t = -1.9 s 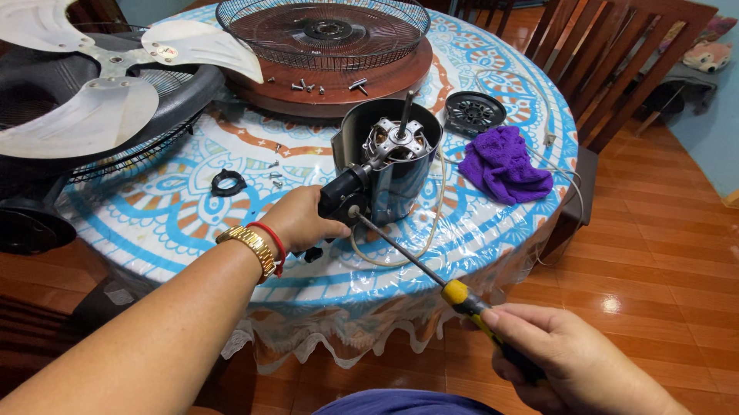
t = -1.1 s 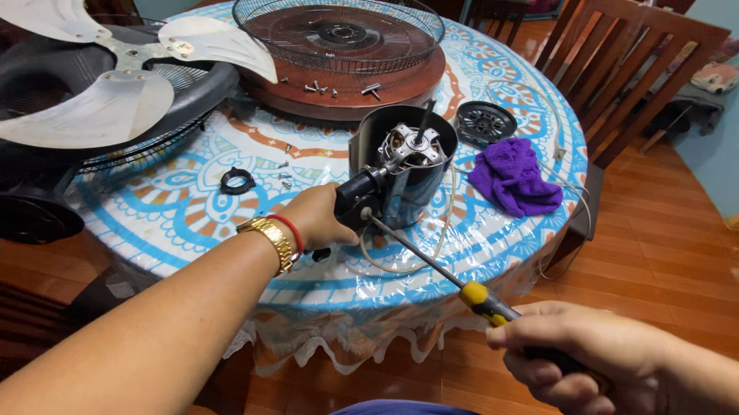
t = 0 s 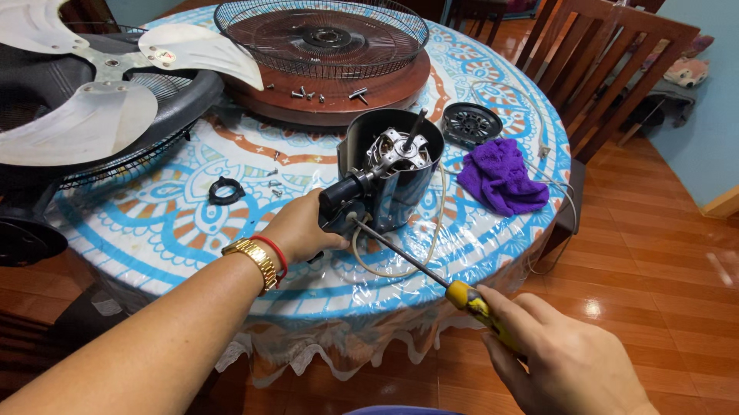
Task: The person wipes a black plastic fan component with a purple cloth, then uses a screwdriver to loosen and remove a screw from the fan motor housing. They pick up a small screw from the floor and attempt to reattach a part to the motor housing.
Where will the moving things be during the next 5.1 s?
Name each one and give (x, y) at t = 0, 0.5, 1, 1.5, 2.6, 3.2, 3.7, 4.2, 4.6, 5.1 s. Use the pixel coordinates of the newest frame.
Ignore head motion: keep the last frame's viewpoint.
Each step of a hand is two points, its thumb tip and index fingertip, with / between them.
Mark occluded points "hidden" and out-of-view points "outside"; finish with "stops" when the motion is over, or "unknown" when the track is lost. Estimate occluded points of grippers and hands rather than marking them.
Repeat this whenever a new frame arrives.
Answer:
yellow and black screwdriver: (457, 293) (455, 297) (457, 294) (449, 295) (456, 299) (445, 302) (459, 294) (479, 291) (478, 304) (467, 301)
left hand: (345, 246)/(332, 208) (350, 240)/(340, 213) (327, 194)/(333, 210) (330, 197)/(332, 202) (324, 200)/(338, 198) (330, 184)/(335, 200) (324, 196)/(328, 203) (302, 195)/(307, 202) (289, 188)/(314, 194) (329, 182)/(331, 204)
right hand: (501, 314)/(499, 297) (502, 317)/(484, 328) (513, 299)/(478, 320) (521, 308)/(479, 325) (502, 329)/(505, 281) (505, 316)/(477, 308) (489, 345)/(496, 271) (522, 335)/(502, 290) (528, 334)/(515, 324) (524, 328)/(502, 322)

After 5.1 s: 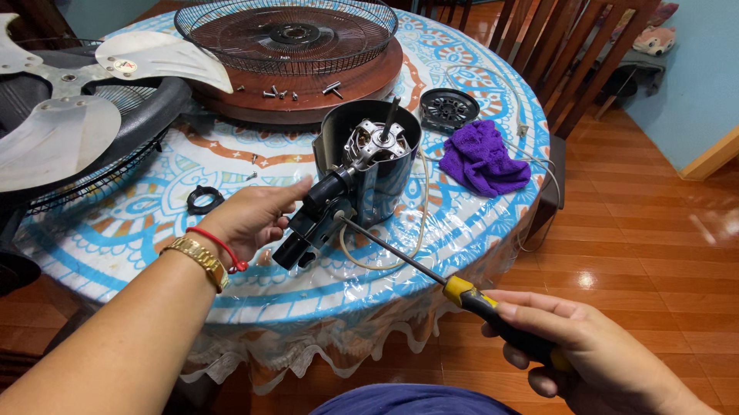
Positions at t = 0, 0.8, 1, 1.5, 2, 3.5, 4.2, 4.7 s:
yellow and black screwdriver: (456, 289) (449, 292) (444, 295) (439, 317) (468, 296) (447, 285) stops
left hand: (306, 181)/(311, 204) (325, 228)/(318, 221) (325, 229)/(316, 224) (320, 229)/(307, 226) (317, 227)/(309, 221) stops
right hand: (514, 312)/(492, 307) (517, 294)/(480, 320) (504, 322)/(479, 298) (497, 320)/(465, 327) (522, 316)/(496, 299) (497, 308)/(480, 286) (479, 323)/(468, 285) (496, 291)/(463, 298)

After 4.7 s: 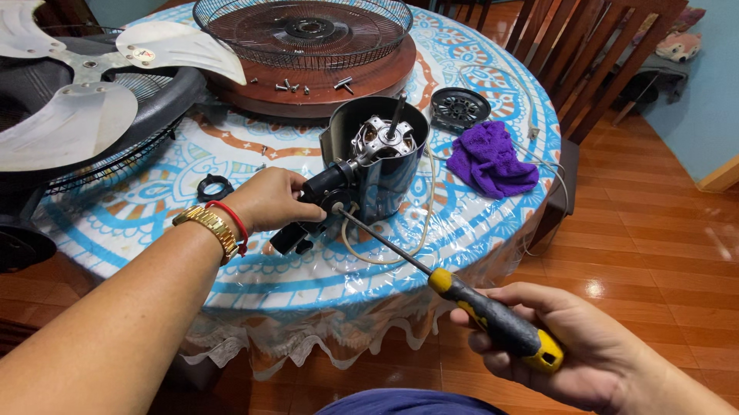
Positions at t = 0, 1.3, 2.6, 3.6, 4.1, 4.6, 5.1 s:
yellow and black screwdriver: (440, 280) (439, 282) (433, 293) (416, 300) (414, 301) (413, 302) (399, 307)
left hand: (319, 218)/(314, 209) (317, 218)/(313, 209) (329, 195)/(338, 222) (328, 199)/(337, 207) stops
right hand: (493, 285)/(460, 292) (500, 286)/(459, 283) (460, 342)/(474, 269) (461, 334)/(428, 313) (470, 312)/(436, 342) (468, 314)/(431, 339) (457, 306)/(410, 333)

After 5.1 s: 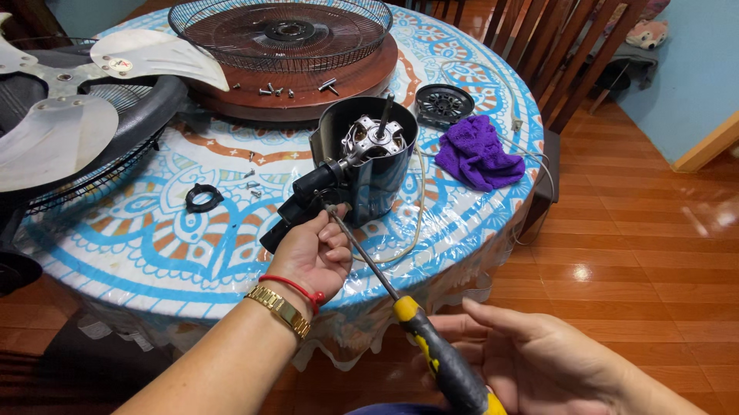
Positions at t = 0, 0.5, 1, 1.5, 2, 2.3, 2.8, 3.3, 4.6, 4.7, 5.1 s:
yellow and black screwdriver: (405, 309) (440, 306) (492, 338) (509, 277) (458, 189) (447, 184) (453, 180) stops
black fan motor housing with neck bracket: (360, 163) (360, 163) (360, 163) (360, 163) (360, 163) (366, 155) (364, 155) (356, 159) (404, 154) (394, 149) (380, 162)
silver pivot bolt: (329, 207) (331, 214) (359, 234) (350, 271) hidden hidden hidden hidden hidden hidden hidden
left hand: (323, 207)/(338, 211) (327, 215)/(344, 217) (366, 245)/(381, 245) (355, 249)/(354, 255) (268, 213)/(269, 213) (321, 238)/(287, 226) (326, 237)/(298, 231) (329, 233)/(303, 221) (416, 222)/(383, 203) (409, 214)/(382, 203) (363, 234)/(350, 214)
right hand: (463, 304)/(417, 333) (475, 339)/(455, 313) (534, 368)/(511, 342) (538, 302)/(522, 290) (457, 207)/(467, 185) (445, 205)/(454, 179) (361, 158)/(418, 106) (377, 118)/(373, 140) (454, 147)/(422, 157) (449, 144)/(419, 157) (428, 166)/(419, 190)

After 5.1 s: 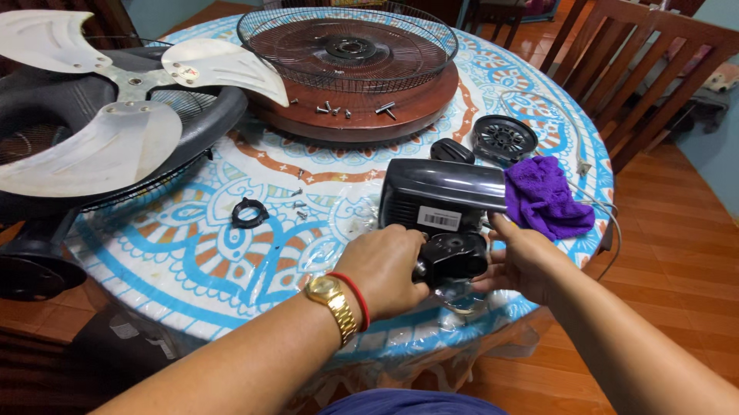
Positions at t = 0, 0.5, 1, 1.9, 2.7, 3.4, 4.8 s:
black fan motor housing with neck bracket: (445, 205) (439, 225) (439, 228) (439, 225) (445, 224) (446, 223) (475, 228)
silver pivot bolt: hidden hidden hidden hidden (135, 349) (287, 266) hidden
left hand: (425, 287)/(412, 261) (441, 320)/(400, 294) (422, 329)/(398, 305) (426, 335)/(400, 312) (181, 325)/(191, 325) (315, 265)/(328, 268) (466, 317)/(440, 273)
right hand: (494, 215)/(477, 236) (453, 264)/(453, 261) (449, 278)/(448, 263) (461, 266)/(464, 251) (455, 264)/(457, 251) (460, 287)/(462, 248) (573, 358)/(559, 307)

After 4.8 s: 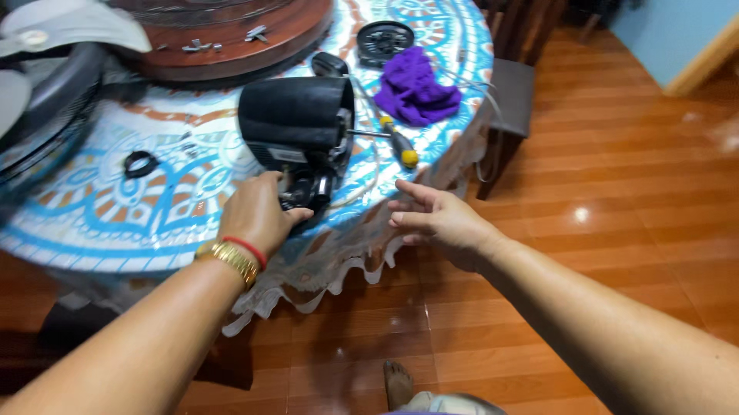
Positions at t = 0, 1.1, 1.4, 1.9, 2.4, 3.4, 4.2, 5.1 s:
black fan motor housing with neck bracket: (298, 129) hidden hidden hidden hidden (149, 125) stops
silver pivot bolt: hidden (350, 240) (347, 245) (350, 222) (304, 198) (224, 177) (208, 174) (185, 185)
tiny silver screw: hidden hidden hidden hidden hidden (285, 163) (277, 192) (278, 184)
left hand: (311, 212)/(283, 181) (351, 245)/(349, 249) (351, 243)/(348, 249) (354, 224)/(355, 231) (311, 202)/(318, 208) (258, 169)/(273, 181) (207, 181)/(211, 188) (205, 188)/(199, 177)
right hand: (398, 218)/(399, 183) (430, 245)/(430, 238) (438, 249)/(439, 246) (470, 257)/(477, 250) (448, 215)/(440, 211) (290, 167)/(288, 155) (283, 191)/(284, 196) (282, 188)/(283, 185)

